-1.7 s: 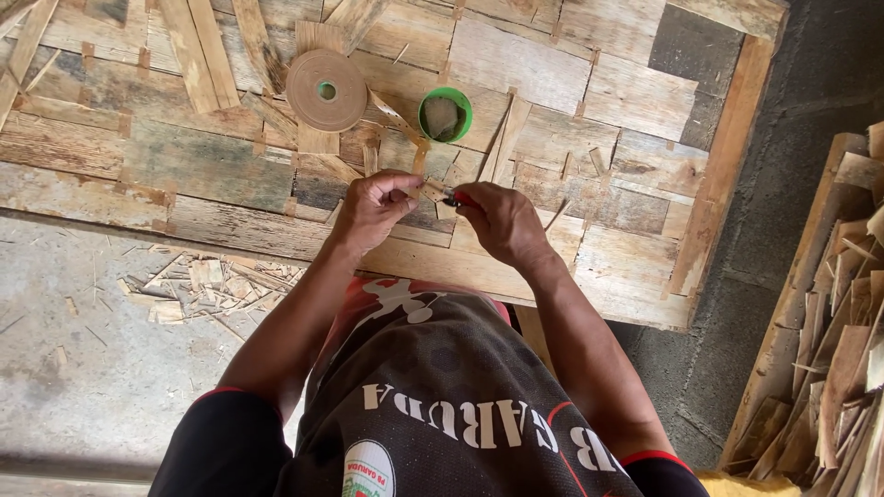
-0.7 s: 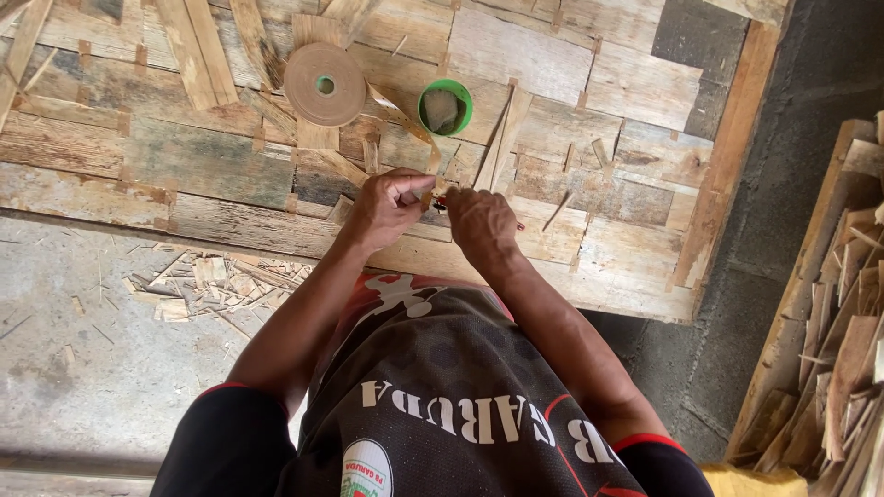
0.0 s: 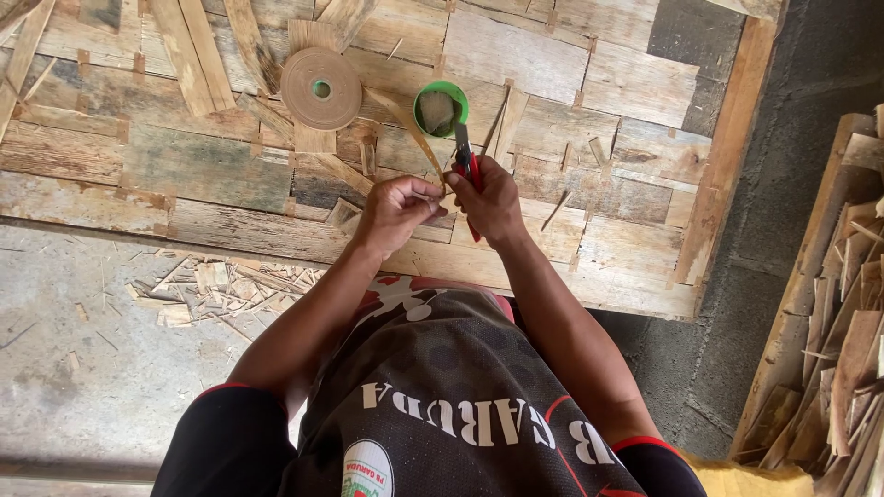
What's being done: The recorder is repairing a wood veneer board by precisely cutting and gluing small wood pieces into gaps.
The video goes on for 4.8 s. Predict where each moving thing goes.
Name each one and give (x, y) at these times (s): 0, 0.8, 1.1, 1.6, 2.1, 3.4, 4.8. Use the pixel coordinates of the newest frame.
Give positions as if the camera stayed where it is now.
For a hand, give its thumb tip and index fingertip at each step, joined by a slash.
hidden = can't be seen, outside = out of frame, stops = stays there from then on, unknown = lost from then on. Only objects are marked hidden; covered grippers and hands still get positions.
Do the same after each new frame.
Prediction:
red utility knife: (470, 170) (441, 154) (441, 192) (435, 192) (428, 193) stops
left hand: (434, 200)/(438, 193) (419, 199)/(422, 188) (400, 189)/(408, 172) (404, 193)/(412, 173) (412, 197)/(421, 172) (390, 193)/(392, 169) (396, 195)/(400, 170)
right hand: (448, 175)/(454, 175) (423, 164)/(431, 166) (440, 194)/(441, 188) (436, 197)/(443, 192) (439, 196)/(443, 196) (427, 194)/(428, 186) (435, 188)/(436, 191)

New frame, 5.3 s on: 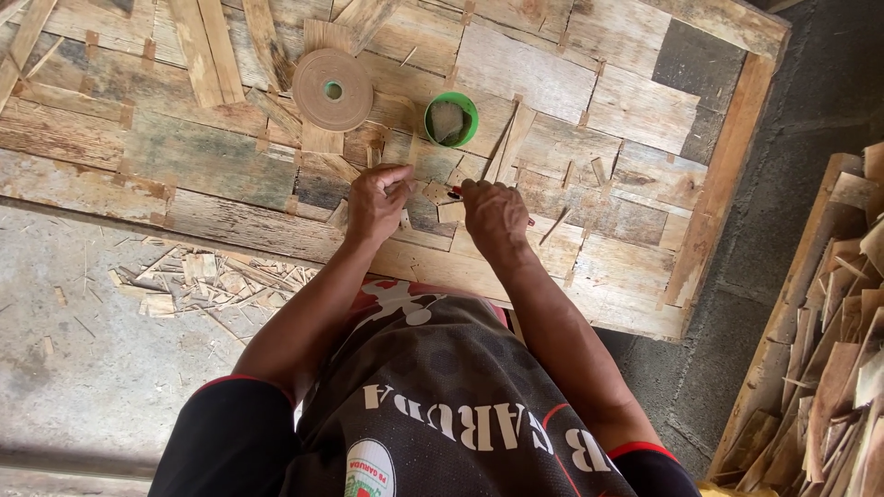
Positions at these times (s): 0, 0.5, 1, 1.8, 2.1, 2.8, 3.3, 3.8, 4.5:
red utility knife: (460, 192) (457, 197) (469, 192) (440, 184) (438, 183) (435, 186) (464, 186) (467, 187) (476, 187)
left hand: (415, 183)/(411, 168) (362, 82)/(351, 73) (391, 165)/(391, 153) (411, 190)/(415, 160) (411, 194)/(417, 163) (414, 190)/(422, 168) (421, 176)/(417, 163) (373, 127)/(370, 117) (416, 195)/(417, 180)
right hand: (479, 195)/(475, 195) (469, 198)/(469, 201) (472, 196)/(475, 195) (444, 184)/(442, 175) (443, 184)/(442, 175) (454, 186)/(451, 184) (484, 186)/(483, 195) (479, 187)/(480, 191) (482, 194)/(482, 189)

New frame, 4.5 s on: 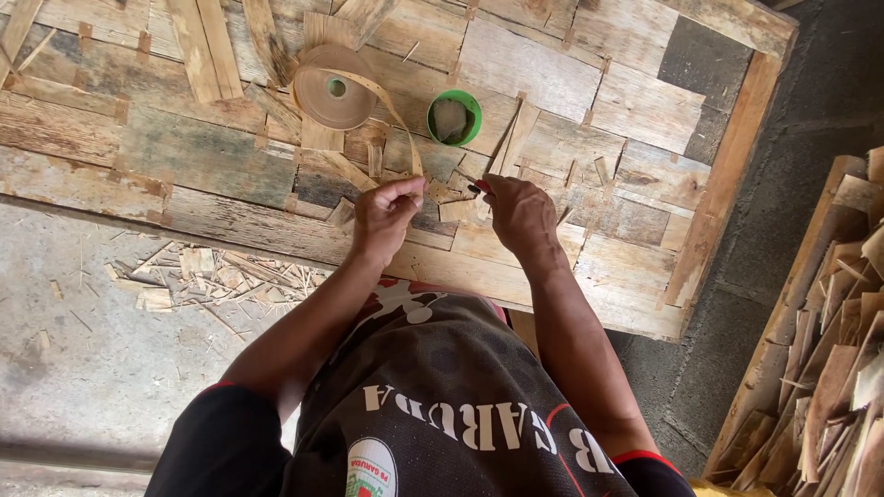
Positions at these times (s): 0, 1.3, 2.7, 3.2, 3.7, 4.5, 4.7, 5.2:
red utility knife: (481, 186) (456, 191) (500, 114) (497, 107) stops
short piece of brown tape: hidden hidden (362, 230) (421, 184) (441, 162) (449, 136) (449, 135) (457, 137)
left hand: (420, 193)/(421, 178) (429, 197)/(438, 171) (372, 231)/(371, 227) (405, 185)/(405, 164) (435, 154)/(435, 115) (439, 126)/(411, 102) (451, 130)/(408, 109) (442, 128)/(400, 108)
right hand: (487, 193)/(486, 188) (465, 189)/(460, 185) (498, 105)/(508, 99) (448, 174)/(442, 172) (448, 168)/(451, 162) (461, 139)/(473, 128) (462, 141)/(473, 131) (471, 144)/(483, 138)

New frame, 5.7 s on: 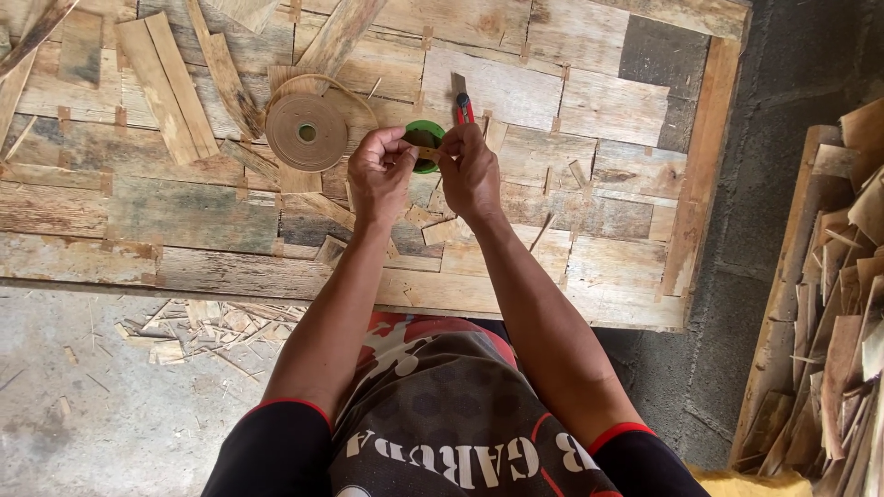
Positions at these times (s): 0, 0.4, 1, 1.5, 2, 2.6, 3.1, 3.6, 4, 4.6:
short piece of brown tape: (427, 153) (421, 145) (411, 143) (422, 145) (531, 189) (600, 154) (581, 145) (586, 145) (588, 144) hidden
left hand: (413, 147)/(405, 128) (407, 146)/(402, 130) (409, 138)/(400, 119) (412, 150)/(402, 136) (525, 191)/(520, 181) (586, 223)/(592, 200) (584, 195)/(589, 175) (601, 209)/(586, 158) (603, 206)/(585, 152) (604, 203)/(586, 156)
right hand: (439, 153)/(448, 142) (438, 152)/(450, 135) (444, 182)/(414, 138) (450, 173)/(452, 135) (539, 189)/(537, 187) (607, 145)/(607, 147) (586, 137)/(584, 140) (582, 137)/(582, 139) (581, 137)/(584, 136) (580, 132)/(593, 130)

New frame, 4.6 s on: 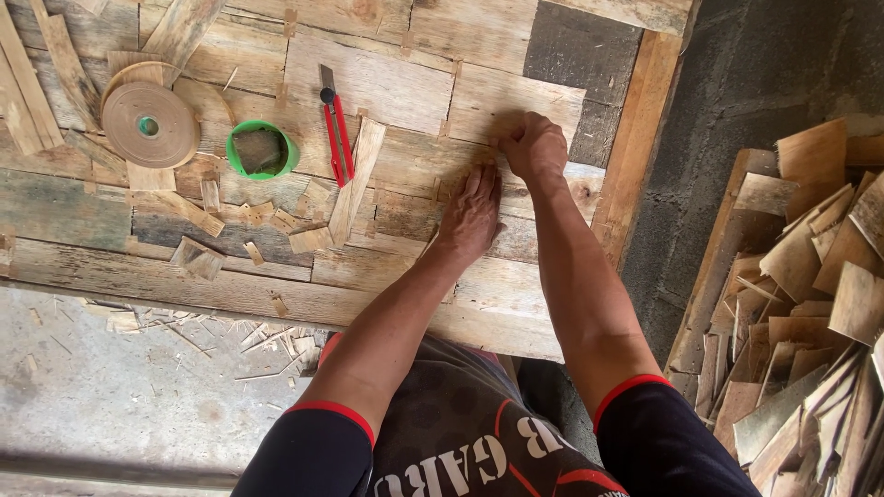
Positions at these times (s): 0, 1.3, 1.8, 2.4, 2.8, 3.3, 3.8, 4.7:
short piece of brown tape: hidden hidden hidden hidden hidden hidden (290, 242) (270, 181)
left hand: (507, 230)/(490, 174) (498, 232)/(490, 170) (438, 269)/(428, 238) (313, 382)/(316, 382) (311, 374)/(320, 374) (277, 329)/(284, 326) (255, 291)/(260, 283) (254, 178)/(258, 180)
right hand: (500, 142)/(518, 140) (495, 148)/(517, 133) (494, 147)/(519, 126) (484, 152)/(499, 131) (507, 134)/(527, 95) (315, 270)/(293, 250) (293, 242)/(292, 237) (284, 179)/(287, 170)

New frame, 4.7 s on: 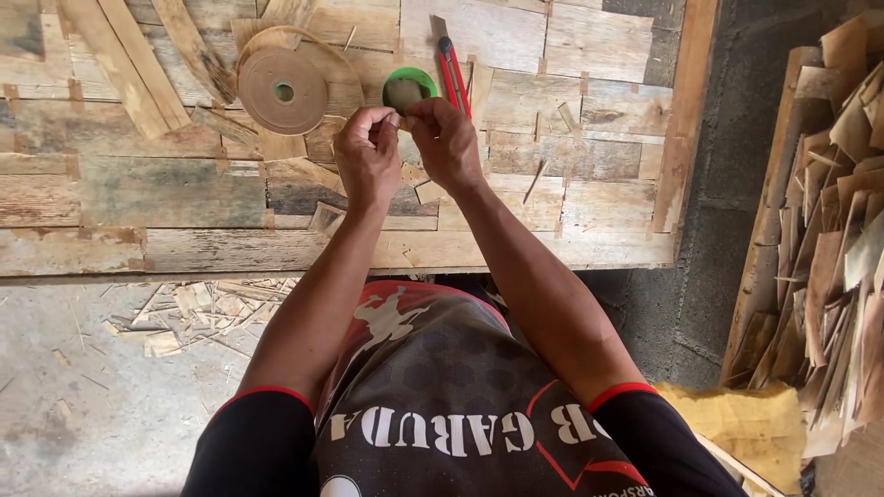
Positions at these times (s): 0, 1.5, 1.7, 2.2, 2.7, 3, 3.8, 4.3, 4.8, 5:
short piece of brown tape: (403, 120) (410, 123) (414, 116) (412, 117) (406, 112) (403, 106) (434, 155) (540, 188) (663, 177) (656, 170)
left hand: (395, 115)/(398, 117) (403, 112)/(358, 103) (393, 109)/(357, 101) (398, 113)/(385, 86) (393, 110)/(376, 80) (393, 106)/(378, 74) (419, 159)/(391, 130) (533, 191)/(522, 169) (594, 235)/(596, 214) (602, 220)/(614, 207)
right hand: (412, 118)/(411, 111) (428, 123)/(440, 106) (436, 115)/(447, 98) (434, 111)/(436, 82) (438, 123)/(425, 89) (429, 148)/(397, 105) (449, 146)/(455, 129) (546, 187)/(544, 188) (677, 169)/(669, 172) (662, 164)/(659, 166)

